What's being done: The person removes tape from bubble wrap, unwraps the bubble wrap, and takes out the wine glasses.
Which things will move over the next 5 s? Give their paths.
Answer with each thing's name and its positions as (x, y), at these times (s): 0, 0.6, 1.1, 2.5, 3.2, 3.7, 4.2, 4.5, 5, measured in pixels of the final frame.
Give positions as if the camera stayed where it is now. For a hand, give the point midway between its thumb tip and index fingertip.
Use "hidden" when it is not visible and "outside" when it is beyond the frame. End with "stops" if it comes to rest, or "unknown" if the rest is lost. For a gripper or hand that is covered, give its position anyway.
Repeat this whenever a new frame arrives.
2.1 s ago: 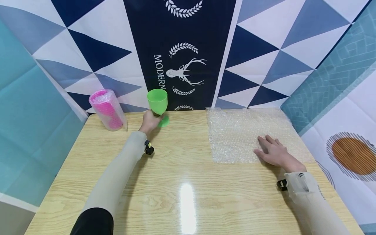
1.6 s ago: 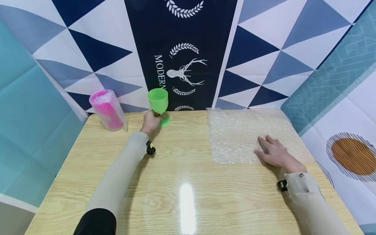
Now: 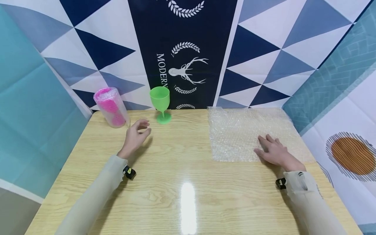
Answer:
left hand: (155, 124) (133, 124) (127, 131) (142, 147) (133, 133) (119, 118) (104, 94) (100, 94) (107, 100)
right hand: (263, 143) (263, 142) (264, 143) (227, 144) (201, 142) (187, 149) (179, 151) (173, 155) (171, 166)

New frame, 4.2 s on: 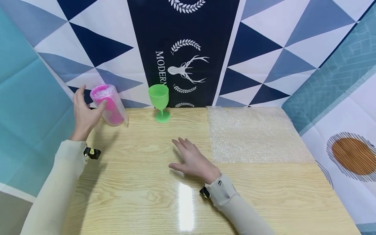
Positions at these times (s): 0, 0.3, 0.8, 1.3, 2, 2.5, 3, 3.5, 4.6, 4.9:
pink plastic wine glass: (109, 104) (109, 104) (108, 105) (109, 105) (116, 113) (127, 122) (142, 131) (159, 140) (174, 149) (174, 150)
clear bubble wrap sheet: (111, 106) (111, 106) (111, 107) (112, 107) (119, 115) (130, 124) (145, 135) (161, 144) (175, 154) (176, 154)
left hand: (101, 92) (96, 91) (103, 98) (110, 100) (116, 108) (128, 119) (143, 129) (159, 140) (175, 150) (173, 146)
right hand: (177, 152) (171, 156) (169, 167) (169, 169) (173, 171) (175, 158) (174, 142) (174, 137) (181, 148) (181, 149)

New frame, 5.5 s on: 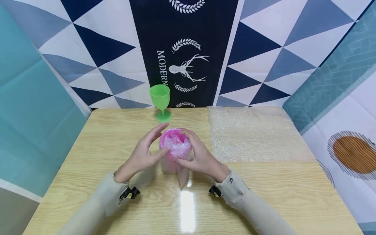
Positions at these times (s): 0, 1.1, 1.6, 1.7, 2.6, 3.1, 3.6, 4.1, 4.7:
pink plastic wine glass: (175, 149) (176, 153) stops
clear bubble wrap sheet: (177, 154) (178, 157) (179, 159) (179, 159) (180, 159) (182, 159) stops
left hand: (175, 136) (180, 142) (182, 143) (181, 145) (181, 145) (181, 146) (181, 145) (185, 156) (185, 156)
right hand: (182, 145) (182, 153) (179, 156) (178, 156) (187, 151) (197, 148) (200, 148) (196, 148) (196, 148)

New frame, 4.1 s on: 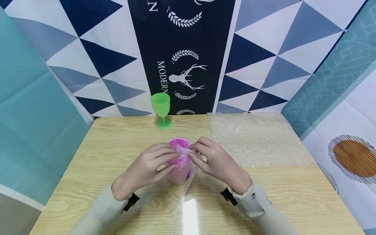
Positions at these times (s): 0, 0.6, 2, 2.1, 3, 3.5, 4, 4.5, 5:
left hand: (184, 161) (184, 161) (180, 161) (181, 161) (185, 162) (191, 162) (194, 165) (190, 163) (187, 164)
right hand: (195, 153) (195, 153) (207, 150) (208, 150) (197, 150) (197, 152) (196, 152) (200, 152) (203, 152)

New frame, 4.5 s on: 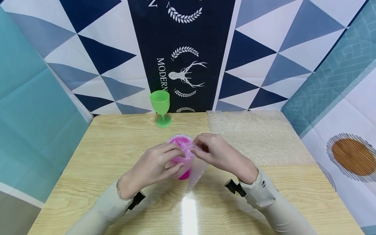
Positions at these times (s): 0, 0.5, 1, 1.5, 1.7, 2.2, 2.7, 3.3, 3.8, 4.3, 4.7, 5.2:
clear bubble wrap sheet: (188, 159) (187, 158) (189, 156) (190, 157) (190, 157) (191, 158) (191, 159) (189, 156) (192, 152) (194, 151) (195, 150) (198, 149)
left hand: (190, 161) (187, 162) (183, 162) (185, 163) (186, 163) (188, 163) (191, 165) (187, 164) (180, 162) (182, 161) (180, 160) (175, 159)
right hand: (199, 150) (202, 151) (210, 149) (200, 145) (196, 149) (198, 155) (197, 155) (201, 153) (208, 149) (213, 147) (216, 146) (225, 145)

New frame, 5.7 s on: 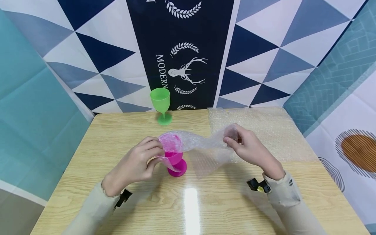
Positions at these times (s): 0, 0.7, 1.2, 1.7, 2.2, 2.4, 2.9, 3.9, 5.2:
clear bubble wrap sheet: (201, 146) (202, 145) (205, 145) (206, 145) (206, 145) (206, 145) (204, 145) (198, 142) (192, 131)
left hand: (169, 158) (167, 159) (166, 161) (168, 162) (171, 160) (169, 159) (159, 152) (144, 146) (137, 130)
right hand: (231, 139) (236, 135) (242, 133) (242, 134) (242, 134) (243, 135) (243, 134) (244, 135) (244, 122)

